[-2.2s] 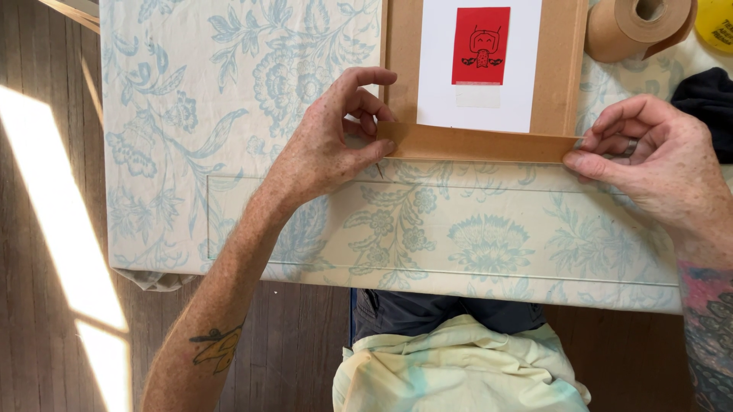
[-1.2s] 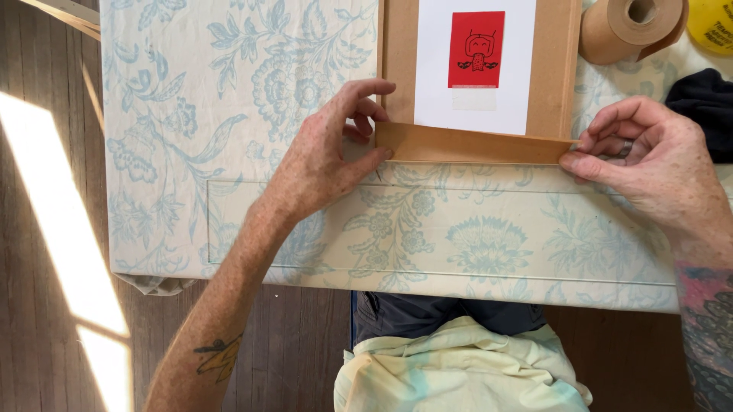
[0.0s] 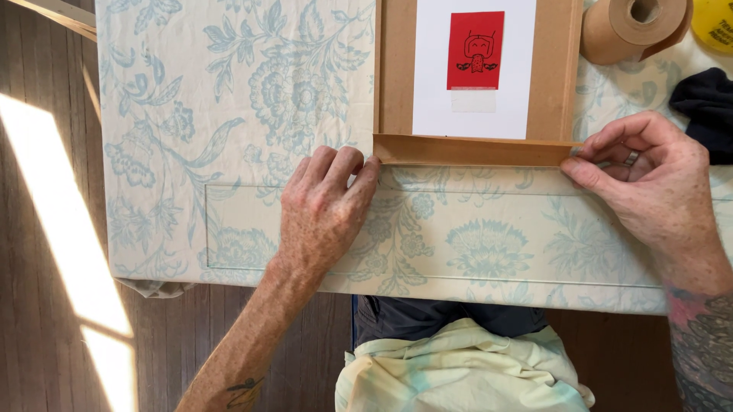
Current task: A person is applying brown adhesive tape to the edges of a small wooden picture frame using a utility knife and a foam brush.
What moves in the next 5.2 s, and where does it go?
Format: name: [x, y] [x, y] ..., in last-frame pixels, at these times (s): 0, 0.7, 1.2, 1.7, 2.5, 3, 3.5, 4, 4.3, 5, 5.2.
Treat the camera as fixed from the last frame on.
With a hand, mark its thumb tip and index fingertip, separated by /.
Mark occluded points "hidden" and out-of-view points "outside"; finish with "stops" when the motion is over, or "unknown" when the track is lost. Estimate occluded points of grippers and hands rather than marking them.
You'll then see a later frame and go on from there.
brown paper tape strip: [472, 151] [473, 152] [476, 152] [484, 150] [478, 154] [485, 150] [490, 148] [501, 167] stops
left hand: [357, 157]/[370, 160] [346, 161]/[370, 164] [422, 189]/[418, 159] [425, 188]/[428, 160] [428, 207]/[412, 163] [467, 200]/[464, 159] [467, 205]/[464, 163] outside/[673, 327] outside [465, 393]/[481, 310] outside/[544, 379]
right hand: [564, 165]/[592, 148] [563, 167]/[593, 147] [476, 209]/[465, 190] [466, 209]/[451, 184] [531, 220]/[542, 184] [494, 216]/[482, 191] [469, 215]/[472, 175] outside unknown

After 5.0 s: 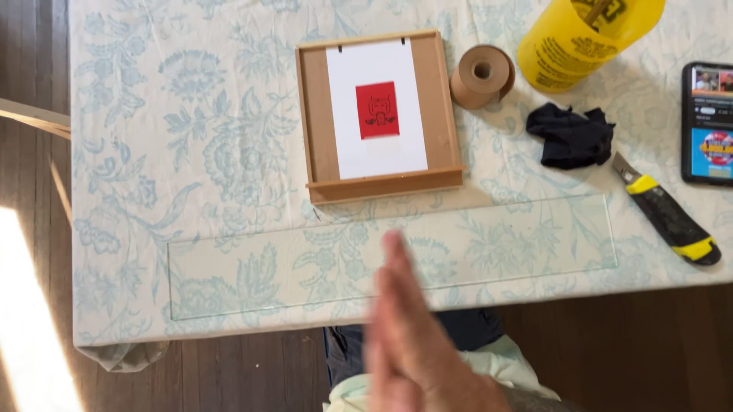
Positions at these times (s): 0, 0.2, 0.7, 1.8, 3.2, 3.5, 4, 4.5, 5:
brown paper tape strip: [386, 185] [386, 185] [385, 175] [390, 170] stops
left hand: [395, 370]/[395, 295] [460, 401]/[464, 353] [348, 229]/[316, 188] [303, 167]/[302, 181] [301, 111]/[298, 102] [306, 120]/[290, 104] [303, 128]/[291, 103] [294, 122]/[286, 97] [300, 120]/[292, 92]
right hand: [396, 370]/[408, 286] [483, 285]/[466, 199] [449, 232]/[457, 201] [470, 117]/[487, 106] [455, 83]/[452, 76] [465, 85]/[464, 85] [458, 91]/[459, 90] [471, 85]/[472, 85] [455, 86]/[459, 79]

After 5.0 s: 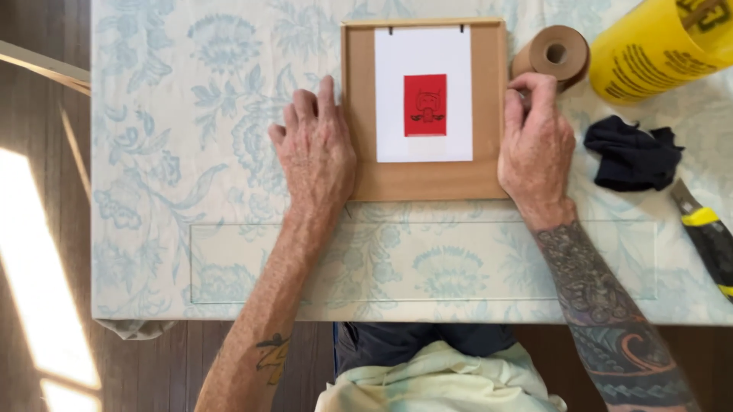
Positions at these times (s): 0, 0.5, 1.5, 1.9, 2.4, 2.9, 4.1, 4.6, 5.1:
wooden picture frame with red artwork: [425, 110] [425, 110] [425, 110] [429, 121] [441, 121] [436, 118] [419, 117] stops
yellow and black utility knife: [710, 240] [710, 240] [710, 240] outside [730, 276] [547, 289] [410, 264] stops
left hand: [333, 116]/[327, 84] [341, 108]/[317, 78] [340, 246]/[342, 200] [345, 253]/[349, 209] [382, 249]/[382, 222] [381, 219]/[368, 203] [379, 211]/[369, 189] [376, 212]/[369, 189] [370, 207]/[365, 189]
right hand: [509, 95]/[515, 88] [514, 96]/[516, 90] [444, 256]/[446, 204] [726, 257]/outside [706, 281]/[716, 250] [528, 322]/[542, 250] [396, 264]/[395, 248] stops

